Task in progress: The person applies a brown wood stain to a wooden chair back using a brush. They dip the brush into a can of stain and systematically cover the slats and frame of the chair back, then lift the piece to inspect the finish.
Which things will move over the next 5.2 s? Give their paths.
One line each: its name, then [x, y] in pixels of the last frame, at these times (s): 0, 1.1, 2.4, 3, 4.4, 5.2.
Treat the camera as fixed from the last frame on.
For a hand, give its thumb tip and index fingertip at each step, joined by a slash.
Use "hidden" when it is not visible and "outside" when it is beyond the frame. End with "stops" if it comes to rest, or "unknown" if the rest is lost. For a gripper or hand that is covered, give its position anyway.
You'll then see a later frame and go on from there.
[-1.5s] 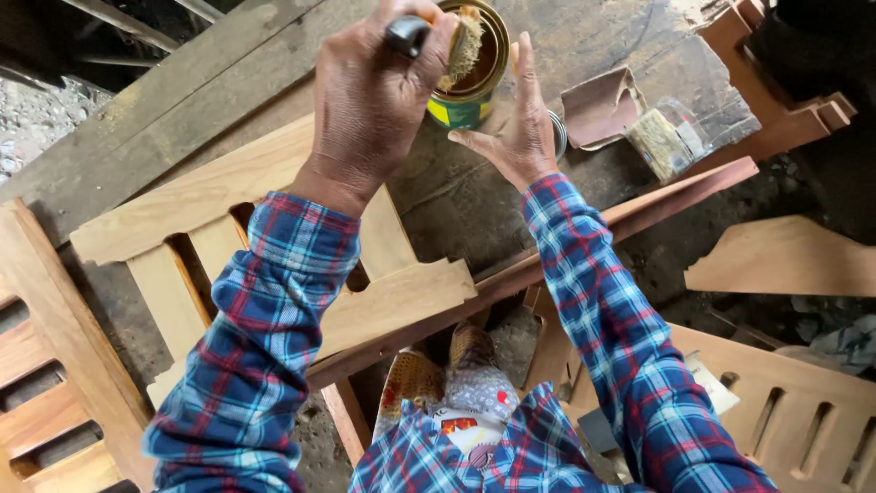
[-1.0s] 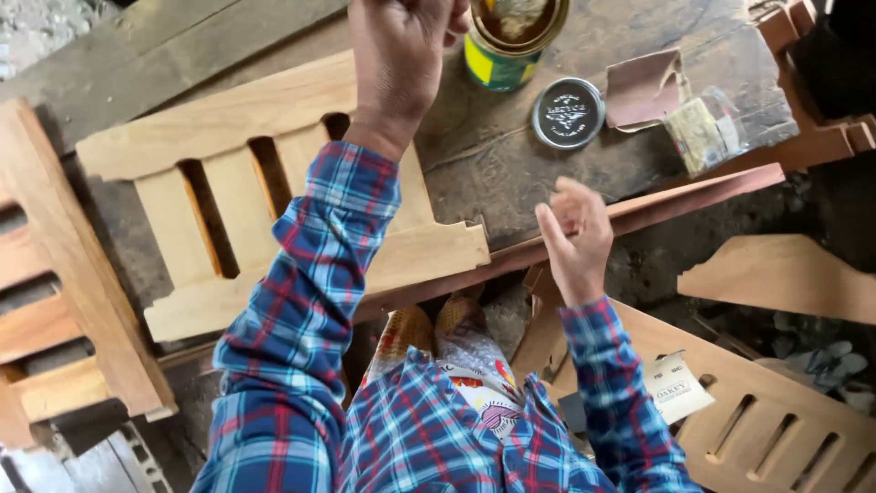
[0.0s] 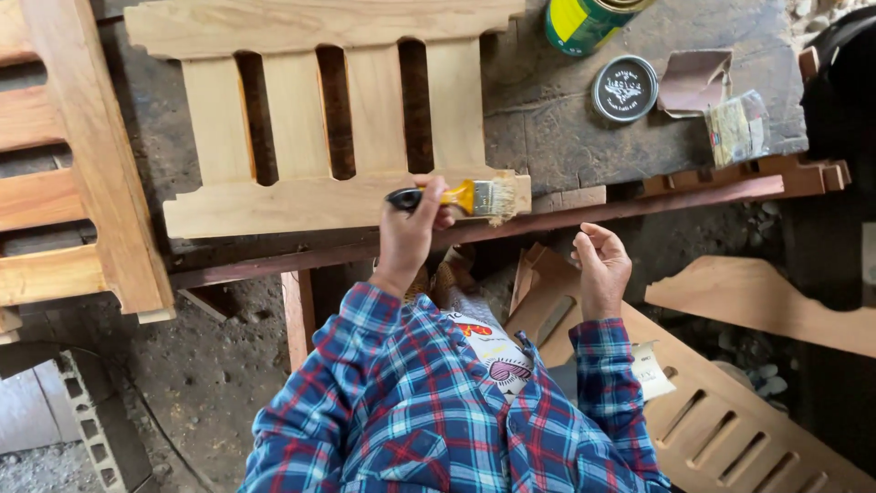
paintbrush with yellow and black handle: [454, 199] [326, 229] [300, 219] [257, 219] [137, 229] [306, 247]
left hand: [444, 182]/[448, 192] [315, 221]/[316, 224] [302, 216]/[293, 212] [278, 235]/[284, 235] [142, 227]/[153, 232] [306, 250]/[302, 249]
right hand: [580, 236]/[584, 226] [576, 244]/[579, 235] [549, 228]/[553, 217] [520, 244]/[524, 238] [535, 247]/[540, 240] [556, 247]/[560, 238]

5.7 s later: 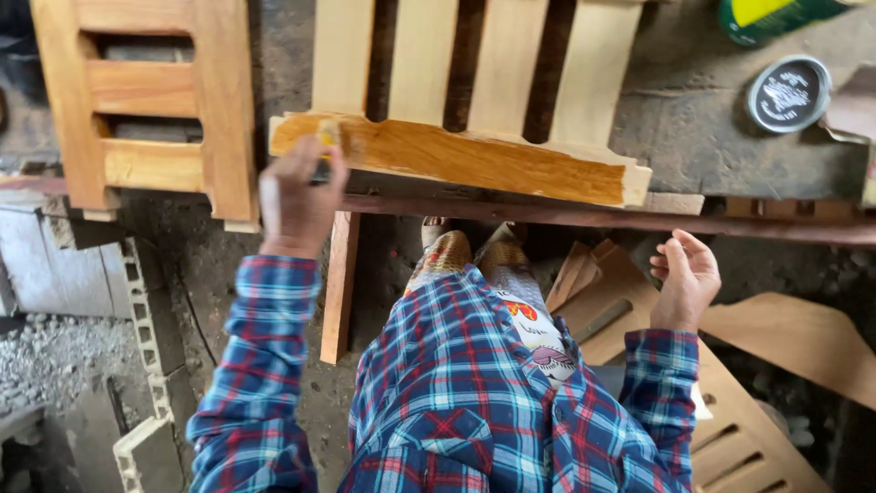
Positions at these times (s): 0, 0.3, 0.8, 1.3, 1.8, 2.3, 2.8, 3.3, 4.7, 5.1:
paintbrush with yellow and black handle: [326, 148] [596, 170] [454, 134] [682, 194] [448, 186] [606, 156] [221, 124] [392, 197] [199, 119] [476, 158]
left hand: [327, 145]/[328, 151] [613, 175]/[610, 179] [452, 119]/[444, 123] [703, 197]/[683, 206] [447, 180]/[445, 189] [606, 143]/[590, 157] [212, 116]/[208, 140] [396, 202]/[385, 213] [192, 104]/[190, 119] [500, 160]/[491, 163]
right hand: [671, 241]/[677, 234] [702, 273]/[705, 268] [719, 297]/[722, 292] [727, 295]/[729, 290] [723, 287]/[726, 282] [705, 266]/[709, 259] [658, 251]/[662, 245] [591, 255]/[596, 250] [605, 258]/[610, 253] [652, 285]/[657, 276]

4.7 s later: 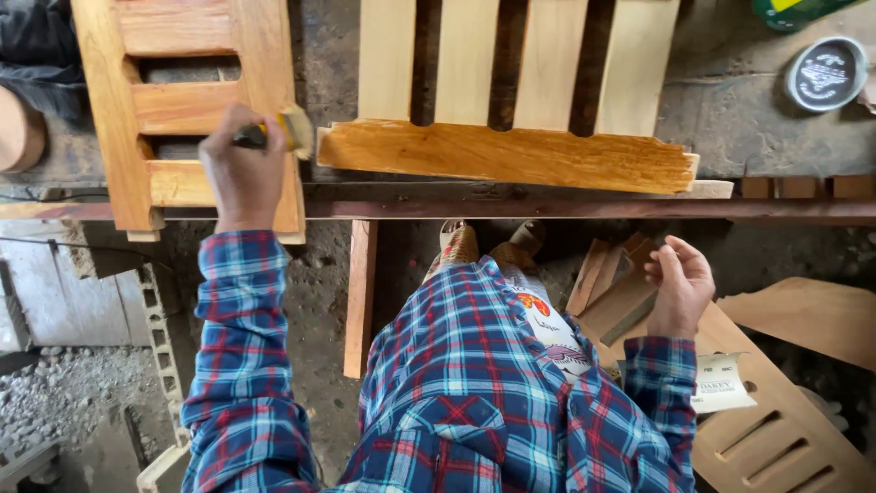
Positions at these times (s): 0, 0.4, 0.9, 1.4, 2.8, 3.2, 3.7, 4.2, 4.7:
paintbrush with yellow and black handle: [274, 131] [557, 151] [675, 160] [397, 125] [381, 54] [358, 87] [382, 90] [402, 2] [350, 78]
left hand: [266, 118]/[267, 132] [580, 152]/[572, 155] [687, 153]/[676, 151] [392, 117]/[398, 126] [392, 79]/[389, 54] [363, 106]/[369, 88] [376, 111]/[385, 107] [402, 22]/[402, 23] [355, 93]/[358, 92]
right hand: [665, 246]/[669, 240] [712, 269]/[716, 261] [747, 279]/[750, 271] [746, 239]/[747, 232] [655, 248]/[659, 244] [641, 241]/[644, 237] [629, 245]/[631, 240] [627, 250]/[632, 245] [620, 241]/[623, 236]

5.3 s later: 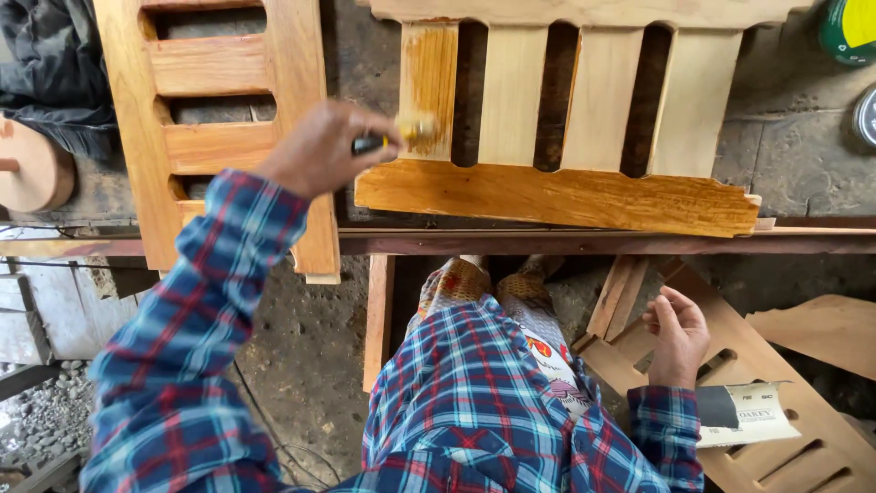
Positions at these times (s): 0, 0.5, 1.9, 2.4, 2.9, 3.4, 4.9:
paintbrush with yellow and black handle: [394, 137] [412, 39] [411, 51] [391, 146] [415, 133] [416, 134] [402, 77]
left hand: [395, 157]/[396, 153] [414, 54]/[417, 48] [419, 65]/[419, 61] [391, 169]/[390, 160] [423, 144]/[418, 141] [423, 151]/[419, 143] [396, 103]/[407, 89]
right hand: [660, 298]/[665, 290] [652, 298]/[652, 291] [637, 298]/[637, 292] [631, 302]/[637, 291] [634, 299]/[634, 293] [633, 300]/[632, 293] [641, 290]/[641, 283]

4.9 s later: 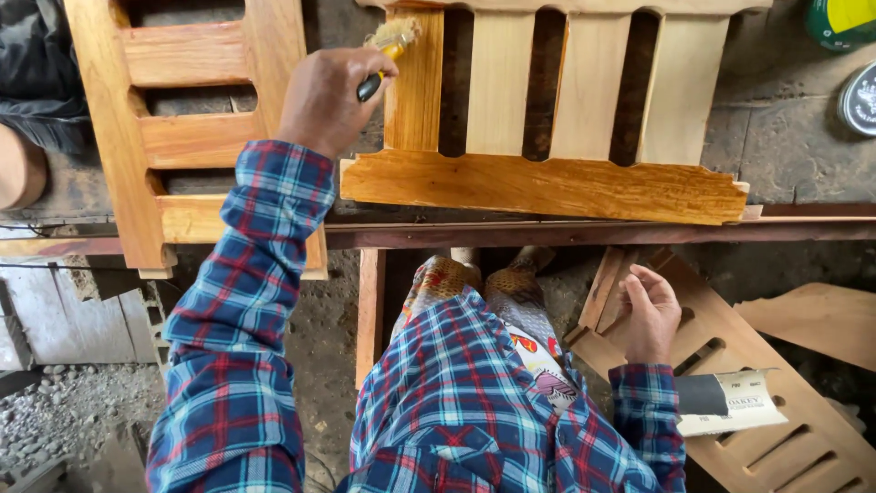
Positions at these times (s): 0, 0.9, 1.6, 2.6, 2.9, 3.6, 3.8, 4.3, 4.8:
paintbrush with yellow and black handle: [387, 59] [394, 40] [508, 100] [517, 110] [527, 29] [495, 26] [495, 37] [492, 71] [494, 34]
left hand: [382, 86]/[393, 71] [395, 74]/[394, 66] [514, 115]/[512, 111] [514, 129]/[520, 121] [523, 46]/[526, 41] [495, 41]/[498, 33] [492, 55]/[498, 53] [493, 89]/[496, 80] [483, 63]/[496, 52]
right hand: [633, 276]/[632, 270] [626, 278]/[631, 268] [671, 281]/[670, 273] [634, 366]/[634, 366] [634, 319]/[634, 315] [637, 326]/[637, 321] [632, 331]/[632, 328] [627, 316]/[626, 313] [626, 321]/[626, 319]

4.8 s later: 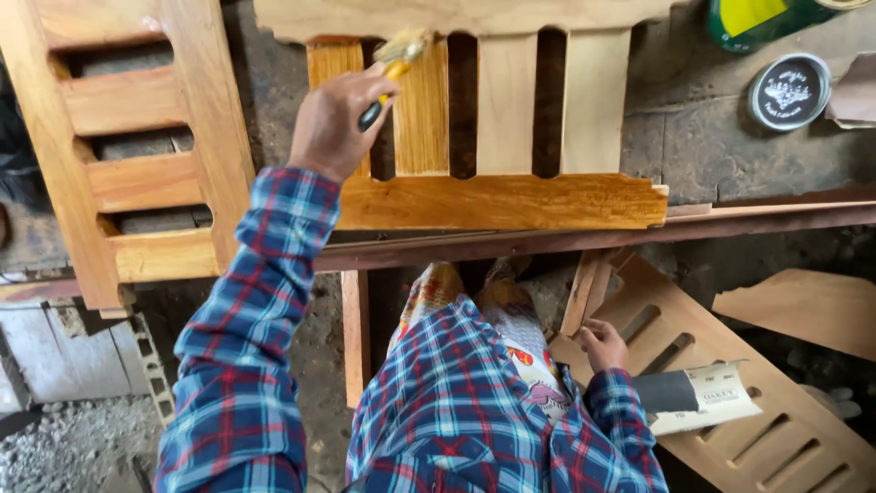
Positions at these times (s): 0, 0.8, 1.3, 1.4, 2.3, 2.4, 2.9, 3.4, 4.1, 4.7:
paintbrush with yellow and black handle: [391, 77] [429, 135] [379, 138] [363, 126] [390, 65] [390, 58] [370, 191] [396, 143] [434, 58] [382, 159]
left hand: [387, 103]/[395, 93] [423, 161]/[421, 156] [387, 146]/[387, 145] [371, 133]/[371, 132] [394, 74]/[398, 69] [391, 73]/[397, 61] [368, 208]/[372, 196] [399, 173]/[396, 163] [425, 84]/[439, 68] [381, 179]/[388, 169]
right hand: [583, 328]/[585, 326] [578, 320]/[585, 313] [589, 324]/[589, 322] [588, 327]/[590, 325] [586, 326]/[587, 323] [586, 322]/[588, 321] [571, 318]/[576, 310] [570, 323]/[576, 317] [575, 330]/[576, 327] [575, 330]/[580, 320]

